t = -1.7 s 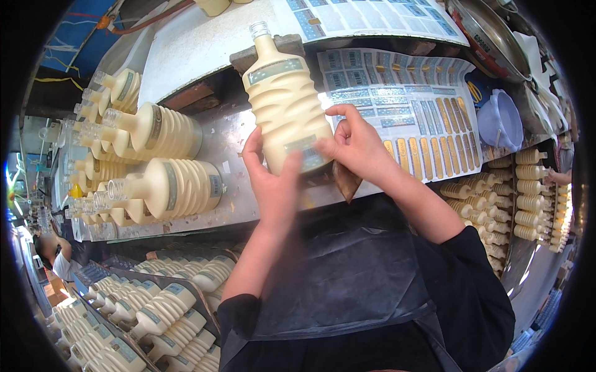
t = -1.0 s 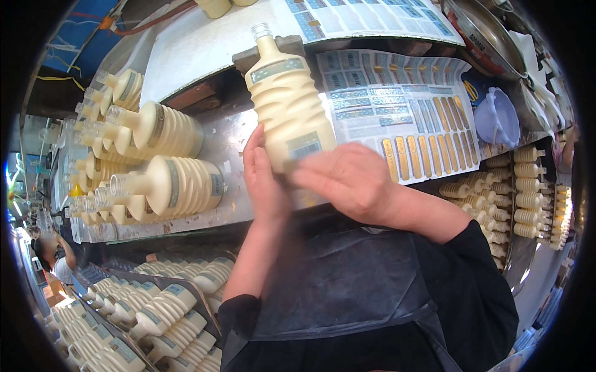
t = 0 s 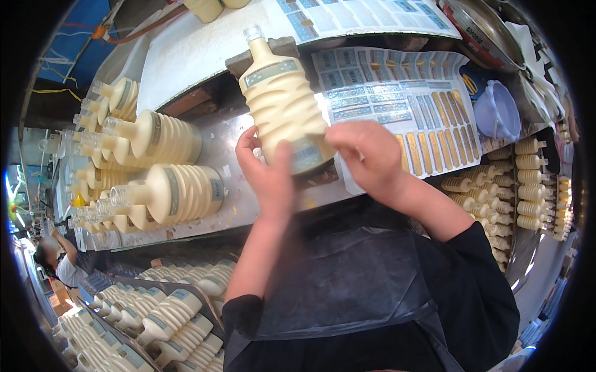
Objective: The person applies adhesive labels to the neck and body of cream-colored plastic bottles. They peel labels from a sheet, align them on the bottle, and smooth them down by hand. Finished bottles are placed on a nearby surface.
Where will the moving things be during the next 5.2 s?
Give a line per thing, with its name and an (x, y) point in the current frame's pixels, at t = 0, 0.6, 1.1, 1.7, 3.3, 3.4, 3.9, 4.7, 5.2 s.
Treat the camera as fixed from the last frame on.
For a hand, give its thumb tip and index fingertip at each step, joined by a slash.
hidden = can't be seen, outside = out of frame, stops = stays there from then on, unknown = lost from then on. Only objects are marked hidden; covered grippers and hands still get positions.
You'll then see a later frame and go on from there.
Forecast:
cream ribbed bottle: (284, 112) (283, 112) (286, 113) (269, 121) (160, 17) (168, 6) stops
cream ribbed bottle: hidden hidden hidden hidden (432, 242) (432, 242) (428, 247) (486, 210) (294, 111)
brown flat scraper: (323, 145) (299, 145) (315, 149) (298, 173) hidden hidden hidden (527, 244) (352, 154)
left hand: (284, 144)/(255, 130) (237, 127)/(242, 118) (255, 51)/(241, 33) (212, 61)/(201, 64) outside outside outside (425, 211)/(451, 152) (297, 123)/(274, 94)
right hand: (337, 149)/(329, 142) (315, 155)/(309, 137) (335, 166)/(327, 155) (312, 184)/(301, 167) (449, 235)/(452, 237) (437, 242)/(441, 246) (429, 251)/(432, 256) (510, 217)/(507, 197) (311, 112)/(311, 93)

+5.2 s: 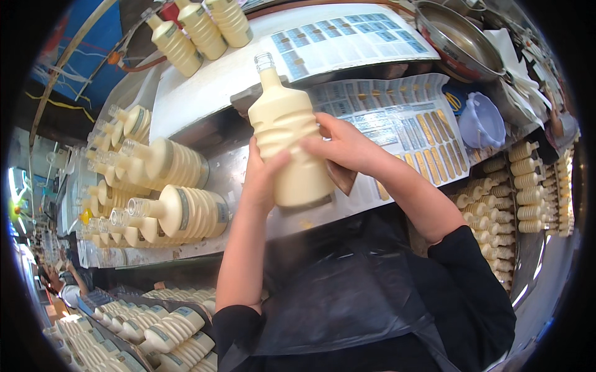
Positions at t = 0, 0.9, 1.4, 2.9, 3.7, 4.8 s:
brown flat scraper: (342, 177) (382, 198) hidden hidden (425, 183) (403, 198)
blue patterned label strip: hidden (381, 143) (364, 153) (355, 170) (354, 167) (341, 171)
left hand: (292, 151)/(273, 127) (279, 152)/(243, 135) (316, 181)/(308, 162) (372, 200)/(385, 186) (365, 211)/(368, 186) (352, 162)/(374, 173)
right hand: (304, 141)/(304, 125) (375, 166)/(373, 155) (368, 190)/(354, 173) (463, 40)/(465, 46) (397, 157)/(397, 152) (374, 175)/(371, 174)

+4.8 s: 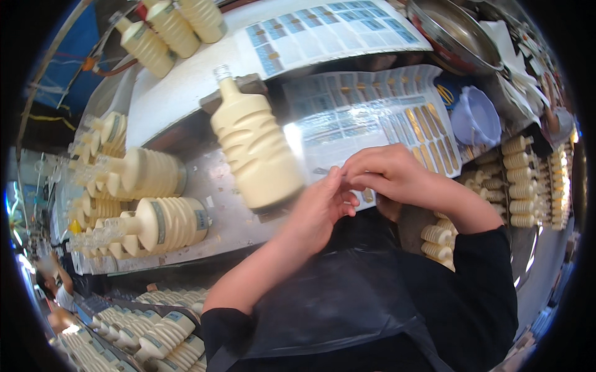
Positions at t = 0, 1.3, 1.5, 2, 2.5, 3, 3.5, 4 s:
cream ribbed bottle: (255, 147) (268, 151) (267, 152) (269, 152) (271, 152) stops
brown flat scraper: (388, 206) (319, 120) (317, 141) (307, 146) (306, 147) (311, 138) (305, 144) (305, 144)
blue patterned label strip: (323, 171) (267, 122) (264, 125) (267, 126) (270, 126) (281, 122) stops
left hand: (333, 168)/(357, 178) (228, 123)/(226, 115) (226, 124)/(224, 116) (227, 124)/(227, 117) (229, 126)/(228, 116) (221, 133)/(225, 118) (233, 128)/(228, 117) (229, 131)/(227, 118)
right hand: (356, 181)/(353, 179) (289, 95)/(281, 95) (273, 96)/(273, 102) (265, 102)/(268, 105) (264, 108)/(271, 102) (272, 97)/(270, 100) (265, 108)/(270, 102) (266, 106)/(271, 101)

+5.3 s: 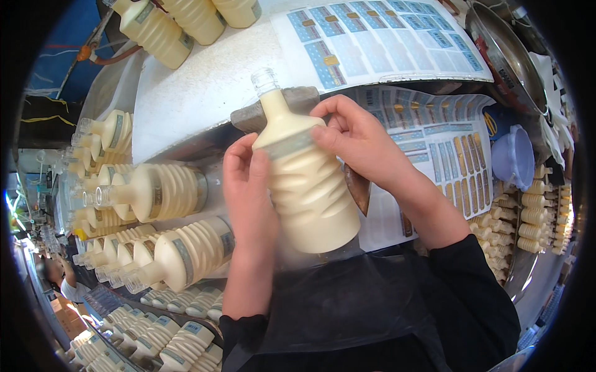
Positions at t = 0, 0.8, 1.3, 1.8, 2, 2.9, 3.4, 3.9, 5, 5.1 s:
brown flat scraper: (358, 189) (355, 190) (360, 206) (352, 195) (352, 195) (359, 219) (372, 209) (369, 204) (361, 167) (356, 130)
blue patterned label strip: (289, 145) (292, 145) (282, 148) (288, 147) (288, 148) (287, 147) (293, 143) (301, 139) (294, 142) (294, 141)
left hand: (264, 152)/(254, 135) (264, 151)/(256, 136) (287, 170)/(254, 137) (271, 149)/(254, 133) (272, 149)/(254, 132) (267, 149)/(252, 132) (303, 178)/(275, 145) (311, 175)/(277, 141) (246, 147)/(254, 131) (231, 148)/(256, 130)
right hand: (312, 134)/(315, 120) (311, 133)/(314, 121) (332, 147)/(313, 130) (308, 137)/(315, 125) (309, 138)/(315, 125) (340, 158)/(328, 132) (346, 152)/(330, 131) (345, 150)/(332, 126) (341, 105)/(324, 111) (354, 99)/(336, 99)

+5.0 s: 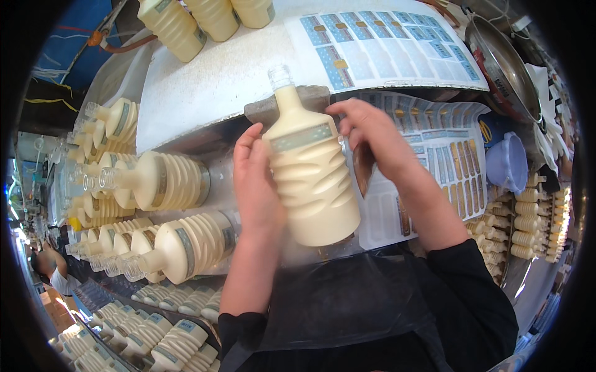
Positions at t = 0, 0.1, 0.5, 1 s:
brown flat scraper: (363, 166) (360, 130) (284, 114) (319, 104)
blue patterned label strip: (301, 139) (301, 137) (285, 144) (298, 141)
left hand: (255, 140)/(262, 127) (240, 140)/(264, 125) (266, 135)/(270, 126) (262, 139)/(267, 126)
right hand: (347, 106)/(330, 111) (360, 100)/(342, 100) (303, 115)/(297, 88) (331, 93)/(330, 68)

